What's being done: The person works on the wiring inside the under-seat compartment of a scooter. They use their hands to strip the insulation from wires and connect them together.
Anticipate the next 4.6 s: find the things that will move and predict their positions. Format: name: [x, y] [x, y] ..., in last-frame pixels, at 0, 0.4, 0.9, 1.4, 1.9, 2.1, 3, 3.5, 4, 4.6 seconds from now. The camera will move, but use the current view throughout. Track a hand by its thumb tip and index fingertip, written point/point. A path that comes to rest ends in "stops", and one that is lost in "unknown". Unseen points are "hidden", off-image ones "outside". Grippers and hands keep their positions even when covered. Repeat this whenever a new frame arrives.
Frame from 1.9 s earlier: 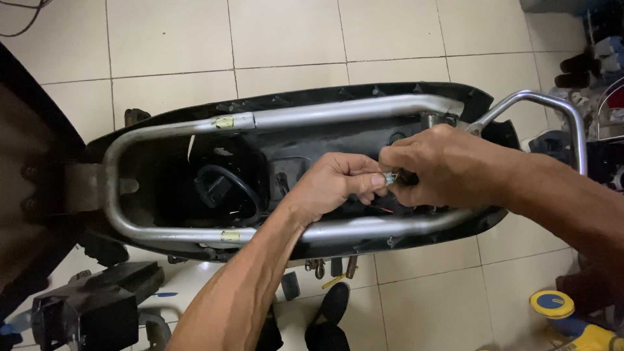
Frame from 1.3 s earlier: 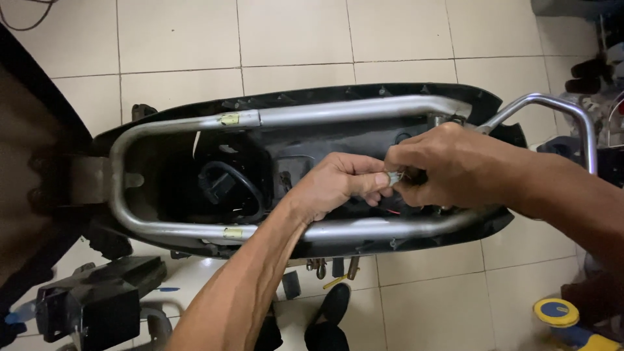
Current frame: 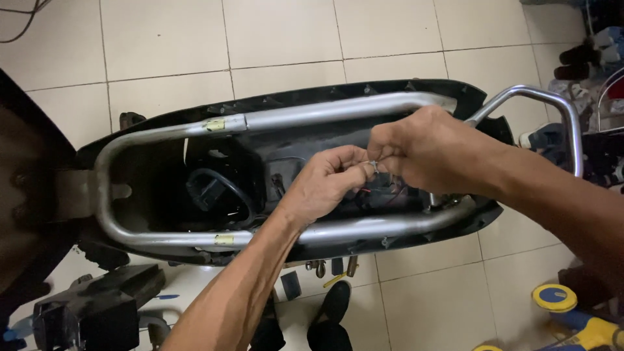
white plastic connector with colored wires: [374, 167] [375, 169] [376, 167] [377, 165] [377, 167] [378, 165] [374, 161] [383, 134] [345, 137] [364, 153]
beige wire connector: hidden hidden hidden hidden hidden hidden [363, 160] hidden hidden [344, 151]
left hand: [371, 170]/[374, 177] [373, 172]/[372, 182] [369, 175]/[360, 182] [370, 168]/[382, 168] [371, 167]/[382, 166] [371, 168]/[377, 170] [358, 157]/[370, 152] [350, 145]/[357, 153] [342, 139]/[344, 156] [332, 137]/[344, 148]
right hand: [383, 163]/[381, 169] [384, 163]/[381, 171] [387, 175]/[399, 172] [390, 175]/[397, 169] [389, 175]/[396, 168] [390, 174]/[394, 167] [387, 171]/[385, 159] [395, 144]/[383, 140] [353, 144]/[348, 146] [374, 160]/[362, 149]

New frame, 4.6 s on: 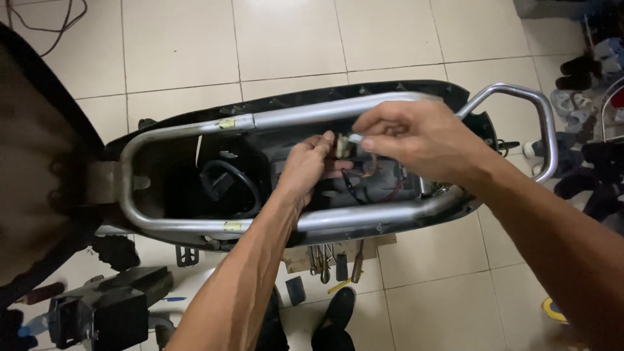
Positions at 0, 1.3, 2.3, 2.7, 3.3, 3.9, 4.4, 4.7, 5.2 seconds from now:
white plastic connector with colored wires: [355, 138] [393, 151] [383, 131] [351, 181] [370, 160] stops
beige wire connector: [342, 146] hidden [289, 203] stops
left hand: [330, 132]/[342, 144] [355, 145]/[350, 145] [362, 134]/[370, 163] [379, 157]/[374, 150] [373, 153]/[370, 142] [376, 148]/[381, 141] [377, 147]/[382, 147] [377, 145]/[382, 145] [380, 146]/[381, 140]
right hand: [364, 144]/[354, 136] [393, 156]/[388, 147] [395, 152]/[392, 140] [355, 193]/[340, 188] [391, 134]/[381, 124] [393, 142]/[391, 131] [392, 142]/[382, 134] [390, 141]/[384, 133] [387, 140]/[385, 131]

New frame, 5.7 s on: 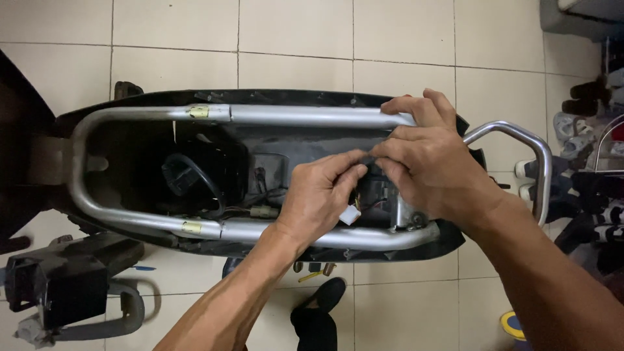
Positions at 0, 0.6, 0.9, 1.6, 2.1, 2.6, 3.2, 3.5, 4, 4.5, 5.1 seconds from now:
white plastic connector with colored wires: [349, 214] [349, 214] [349, 214] [344, 194] [347, 192] [346, 193] [344, 194] [349, 198] [351, 197] [357, 203] [350, 195]
left hand: [362, 169]/[366, 155] [361, 167]/[364, 158] [363, 165]/[366, 164] [360, 164]/[364, 176] [362, 163]/[361, 181] [363, 164]/[369, 173] [365, 162]/[372, 169] [363, 168]/[378, 167] [360, 165]/[370, 168] stops

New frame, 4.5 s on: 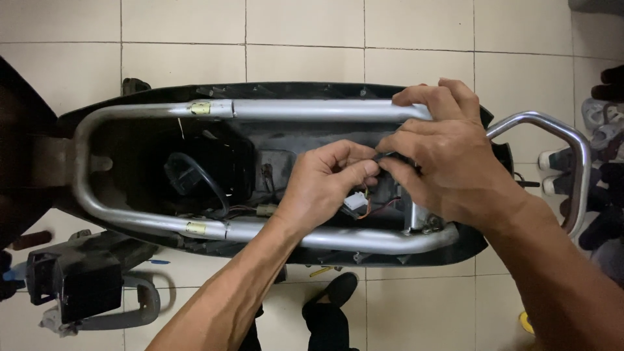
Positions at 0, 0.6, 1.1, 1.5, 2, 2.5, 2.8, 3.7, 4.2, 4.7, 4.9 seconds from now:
white plastic connector with colored wires: [356, 202] [357, 196] [360, 194] [363, 194] [365, 196] [365, 200] [360, 197] [367, 197] [351, 188] [347, 183] [351, 186]
left hand: [376, 166]/[378, 160] [379, 164]/[380, 157] [375, 159]/[378, 154] [374, 158]/[378, 154] [378, 160]/[380, 155] [378, 164]/[379, 169] [377, 163]/[377, 167] [372, 156]/[373, 155] [368, 154]/[372, 169] [367, 148]/[369, 170] [368, 149]/[373, 167]

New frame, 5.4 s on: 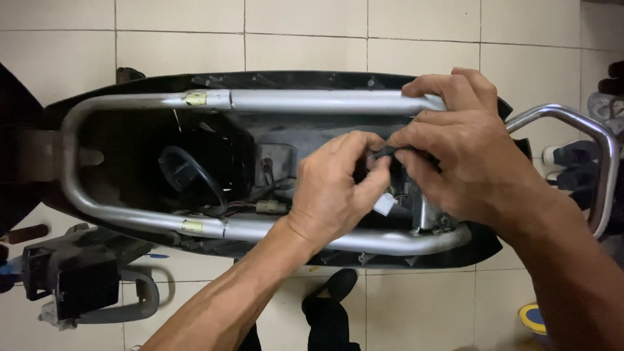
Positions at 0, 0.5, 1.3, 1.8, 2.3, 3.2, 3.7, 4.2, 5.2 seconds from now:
white plastic connector with colored wires: [384, 204] [360, 190] [358, 192] [355, 181] hidden hidden hidden hidden hidden
left hand: [381, 161]/[379, 149] [381, 158]/[386, 152] [384, 170]/[388, 160] [371, 153]/[380, 155] [375, 165]/[382, 160] [372, 168]/[368, 170] [375, 167]/[380, 168] [377, 165]/[387, 153] [373, 162]/[378, 153]
right hand: [401, 152]/[393, 151] [400, 159]/[398, 150] [406, 167]/[395, 153] [399, 161]/[394, 152] [398, 163]/[393, 156] [388, 162]/[382, 156] [390, 158]/[392, 157] [400, 152]/[402, 156] [395, 149]/[400, 152]

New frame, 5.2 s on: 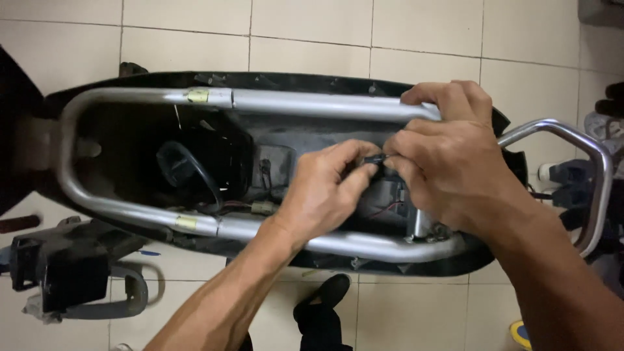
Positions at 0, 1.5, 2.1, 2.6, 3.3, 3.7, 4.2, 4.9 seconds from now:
left hand: [371, 168]/[376, 159] [368, 164]/[381, 165] [367, 166]/[379, 165] [372, 169]/[384, 169] [371, 168]/[374, 168] [373, 170]/[375, 170] [373, 166]/[379, 162] [373, 165]/[382, 164]
right hand: [392, 155]/[398, 159] [391, 162]/[386, 158] [392, 162]/[387, 161] [392, 162]/[391, 160] [388, 168]/[379, 152] [387, 175]/[391, 159] stops

